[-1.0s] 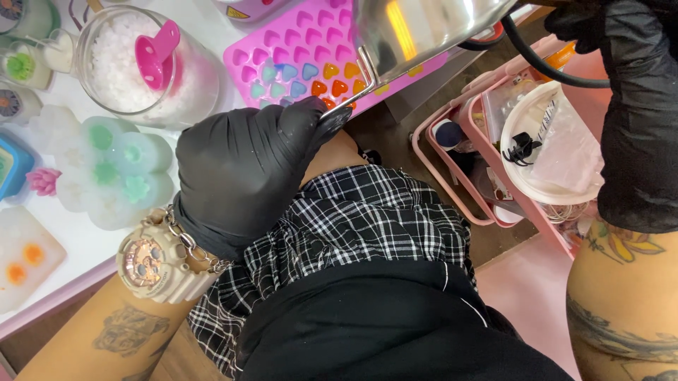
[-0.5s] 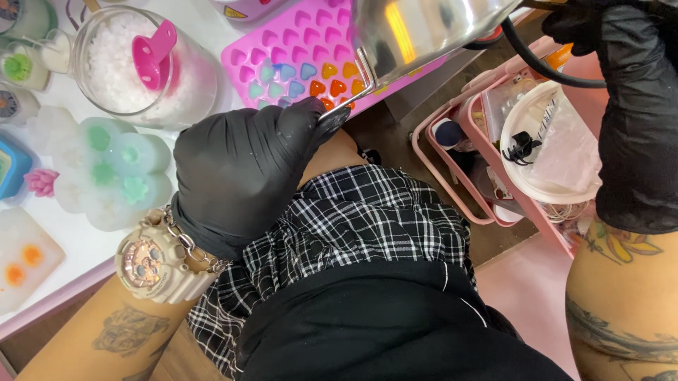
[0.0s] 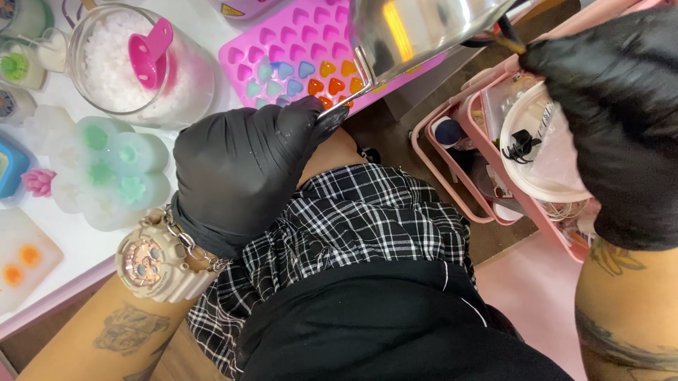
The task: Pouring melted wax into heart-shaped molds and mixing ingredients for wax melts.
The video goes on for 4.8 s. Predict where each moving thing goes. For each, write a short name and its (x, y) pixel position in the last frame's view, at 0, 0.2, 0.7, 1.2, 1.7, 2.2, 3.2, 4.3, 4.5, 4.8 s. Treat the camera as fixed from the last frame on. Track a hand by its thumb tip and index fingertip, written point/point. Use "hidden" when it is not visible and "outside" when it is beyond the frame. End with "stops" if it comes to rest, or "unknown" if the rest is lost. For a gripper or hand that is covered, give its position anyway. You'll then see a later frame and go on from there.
stainless steel pouring pot: (422, 30) (422, 35) (425, 43) (423, 41) (426, 44) (435, 52) (436, 54) (444, 58) (429, 57) (430, 56)
thin gold stirring tool: (509, 43) (472, 88) (471, 104) (477, 106) (496, 98) (488, 113) (503, 106) (494, 113) (499, 98) (494, 103)
left hand: (318, 127)/(307, 104) (318, 128)/(310, 105) (316, 130)/(311, 102) (313, 128)/(312, 101) (308, 132)/(311, 100) (308, 135)/(314, 106) (310, 136)/(317, 107) (316, 141)/(318, 116) (314, 136)/(315, 111) (309, 136)/(314, 108)
right hand: (554, 104)/(542, 84) (526, 147)/(513, 122) (527, 156)/(509, 140) (540, 157)/(516, 136) (543, 153)/(526, 128) (542, 161)/(524, 143) (555, 146)/(537, 129) (550, 148)/(529, 134) (548, 140)/(534, 124) (551, 144)/(535, 127)

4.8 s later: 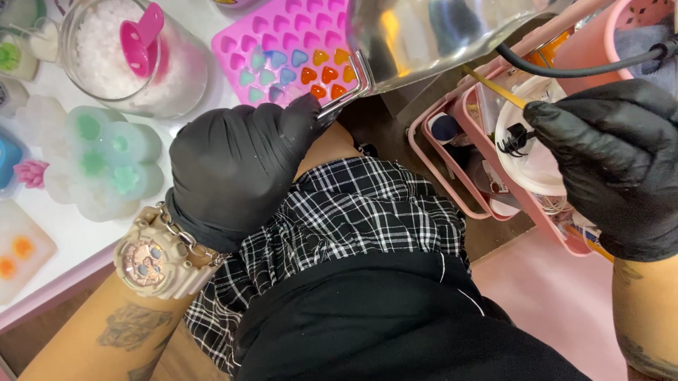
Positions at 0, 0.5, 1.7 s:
stainless steel pouring pot: (426, 36) (427, 33) (401, 24)
left hand: (302, 122)/(305, 91) (301, 117)/(302, 89) (311, 122)/(281, 116)
right hand: (551, 130)/(536, 112) (550, 135)/(536, 117) (555, 112)/(557, 103)

